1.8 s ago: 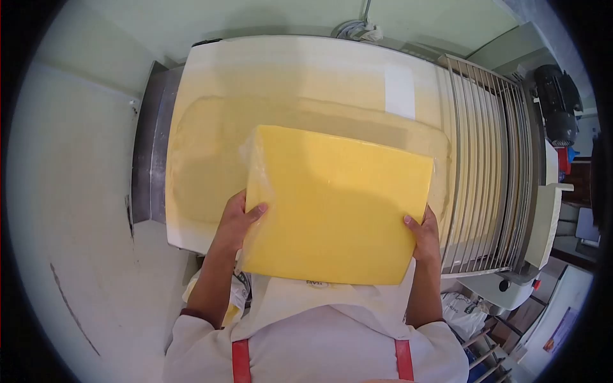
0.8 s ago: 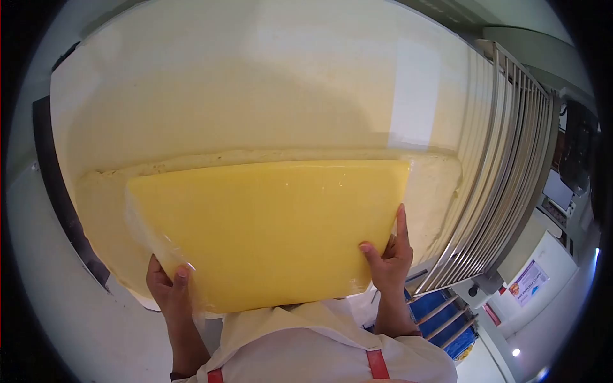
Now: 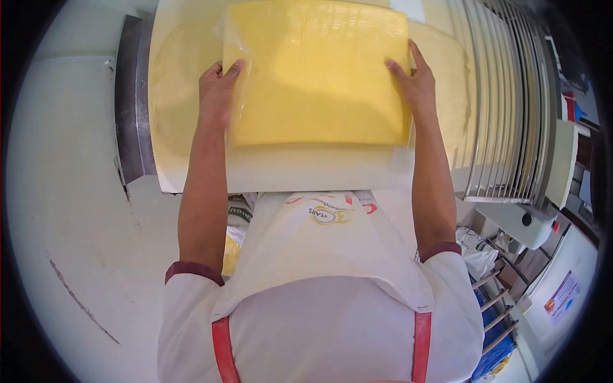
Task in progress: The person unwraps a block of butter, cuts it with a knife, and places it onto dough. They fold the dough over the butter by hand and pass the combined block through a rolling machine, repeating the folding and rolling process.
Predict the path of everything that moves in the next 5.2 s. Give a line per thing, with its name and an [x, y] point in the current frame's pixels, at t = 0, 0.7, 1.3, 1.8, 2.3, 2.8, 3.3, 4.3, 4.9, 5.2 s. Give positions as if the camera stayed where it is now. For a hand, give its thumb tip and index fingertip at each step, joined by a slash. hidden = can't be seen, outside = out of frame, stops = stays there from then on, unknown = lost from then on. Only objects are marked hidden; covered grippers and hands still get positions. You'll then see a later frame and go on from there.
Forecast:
clear plastic wrap: [316, 73] [324, 75] [324, 75] [324, 75] [295, 69] [288, 71] [293, 72] [329, 64] stops
green-handled knife: hidden hidden hidden hidden [542, 180] [265, 59] [262, 60] [416, 49] [423, 108] [433, 175]
left hand: [242, 61]/[242, 62] [343, 88]/[340, 53] [400, 52]/[389, 23] [208, 91]/[189, 74] [197, 97]/[200, 98] [206, 67]/[207, 73] [199, 64]/[202, 66] [411, 39]/[404, 12] [409, 40]/[405, 13] [344, 48]/[333, 15]
right hand: [388, 63]/[409, 46] [425, 204]/[429, 200] [448, 162]/[450, 161] [444, 188]/[449, 186] [536, 178]/[542, 176] [277, 63]/[261, 52] [275, 56]/[261, 52] [428, 59]/[425, 43] [432, 117]/[432, 96] [447, 181]/[440, 160]

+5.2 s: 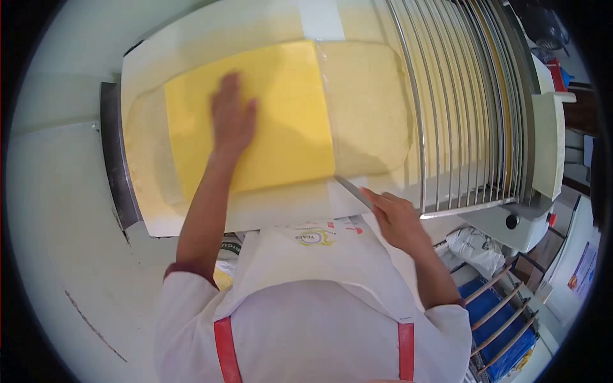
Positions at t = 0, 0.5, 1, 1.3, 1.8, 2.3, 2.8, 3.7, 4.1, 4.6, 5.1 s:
clear plastic wrap: [253, 118] [235, 126] [216, 161] [231, 169] [203, 146] [219, 97] [217, 121] [263, 112] [283, 112] [294, 134] [270, 145]
green-handled knife: [367, 202] [299, 15] stops
left hand: [251, 100]/[233, 73] [158, 156]/[160, 153] [169, 230]/[172, 238] [184, 247]/[184, 248] [147, 126]/[147, 119] [141, 46]/[148, 44] [161, 138]/[161, 150] [314, 83]/[313, 106] [319, 70]/[323, 88] [191, 106]/[169, 87] [196, 101]/[180, 80]
right hand: [380, 207]/[368, 187] [303, 22]/[296, 6] [281, 134]/[267, 107] [306, 237]/[299, 236] [278, 173]/[280, 142] [275, 32]/[277, 32] [248, 45]/[251, 22] [358, 189]/[358, 177] [371, 195]/[369, 182] [375, 212]/[369, 197] [285, 140]/[270, 132]

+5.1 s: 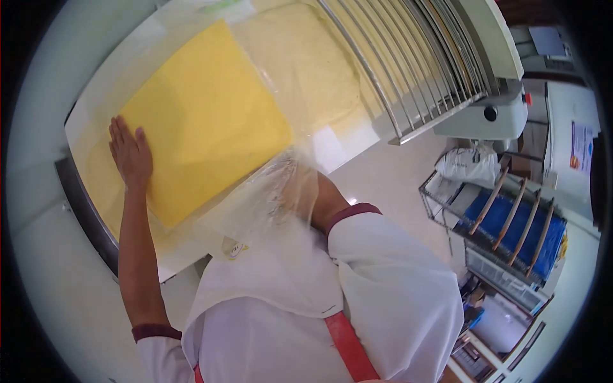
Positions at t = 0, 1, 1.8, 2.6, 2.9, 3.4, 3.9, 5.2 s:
clear plastic wrap: [225, 139] [227, 125] [205, 115] [129, 356] [167, 344] [237, 298] [245, 277] hidden
left hand: [139, 128]/[118, 115] [228, 127]/[216, 90] [193, 21]/[190, 36] [134, 356]/[132, 354] [181, 331]/[175, 328] [243, 305]/[231, 308] [230, 282]/[231, 282] [100, 224]/[95, 216]
right hand: [235, 123]/[219, 125] [329, 72]/[339, 59] [238, 182]/[248, 182] outside outside [193, 303]/[194, 299] [213, 276]/[211, 273] [348, 138]/[362, 125]

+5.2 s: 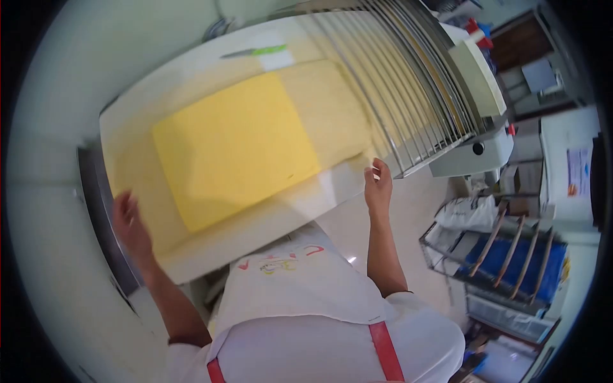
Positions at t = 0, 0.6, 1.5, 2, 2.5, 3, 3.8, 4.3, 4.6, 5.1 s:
pale dough sheet: [321, 115] [318, 119] [244, 122] [239, 123] [246, 130] [252, 128] [259, 130] [262, 132] [258, 134] [249, 144]
left hand: [132, 199]/[129, 192] [340, 66]/[326, 64] [187, 99]/[187, 95] [217, 111]/[208, 98] [211, 91]/[206, 98] [231, 77]/[227, 84] [261, 71]/[259, 75] [282, 69]/[282, 74] [277, 76]/[274, 67] [269, 166]/[271, 166]
right hand: [363, 168]/[373, 159] [355, 125]/[360, 122] [249, 93]/[246, 84] [196, 92]/[201, 88] [213, 88]/[219, 89] [235, 78]/[241, 81] [267, 45]/[264, 49] [332, 119]/[329, 113] [285, 187]/[271, 164] [282, 155]/[270, 131]

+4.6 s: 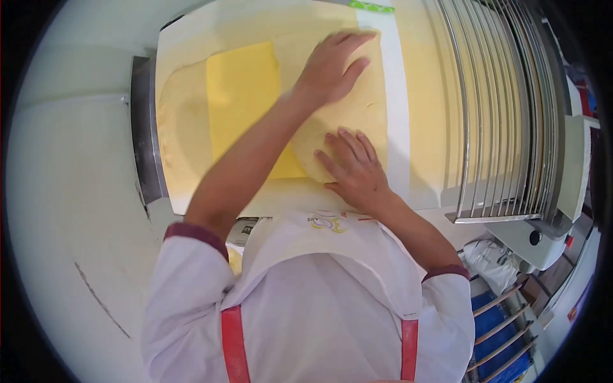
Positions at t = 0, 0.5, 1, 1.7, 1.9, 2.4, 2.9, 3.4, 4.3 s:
pale dough sheet: [321, 113] [302, 128] [288, 128] [301, 127] [304, 123] [306, 128] [310, 131] [317, 128] [308, 120]
left hand: [368, 53]/[368, 38] [317, 161]/[322, 156] [277, 183]/[278, 184] [273, 191]/[280, 191] [284, 182]/[290, 182] [307, 185]/[309, 181] [325, 185]/[328, 183] [341, 185]/[342, 180] [335, 213]/[342, 207]
right hand: [329, 183]/[321, 156] [339, 149]/[334, 118] unknown

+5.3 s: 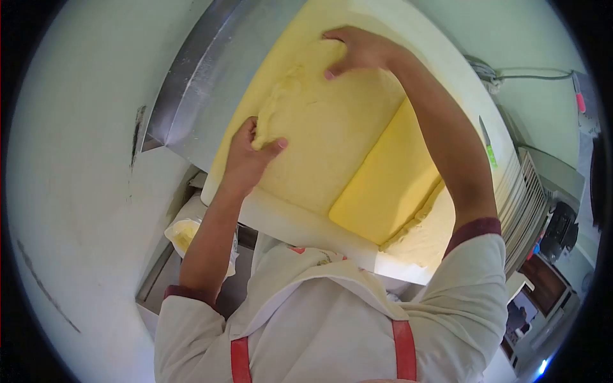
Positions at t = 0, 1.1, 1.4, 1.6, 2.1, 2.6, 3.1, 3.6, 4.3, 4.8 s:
pale dough sheet: [330, 134] [450, 228] [443, 202] [444, 194] [417, 195] [425, 192] [435, 189] [432, 184] [445, 193] [447, 205]
left hand: [285, 140]/[272, 126] [450, 213]/[453, 200] [452, 133]/[452, 124] [458, 136]/[456, 129] [439, 115]/[435, 109] [434, 108]/[431, 105] [436, 108]/[425, 107] [419, 95]/[411, 95] [465, 149]/[460, 145] [469, 149]/[458, 136]
right hand: [328, 65]/[323, 38] [493, 166]/[491, 156] [464, 147]/[465, 140] [462, 145]/[464, 145] [441, 125]/[440, 127] [451, 135]/[450, 133] [459, 133]/[453, 130] [441, 110]/[436, 109] [441, 197]/[468, 175] [443, 208]/[455, 185]

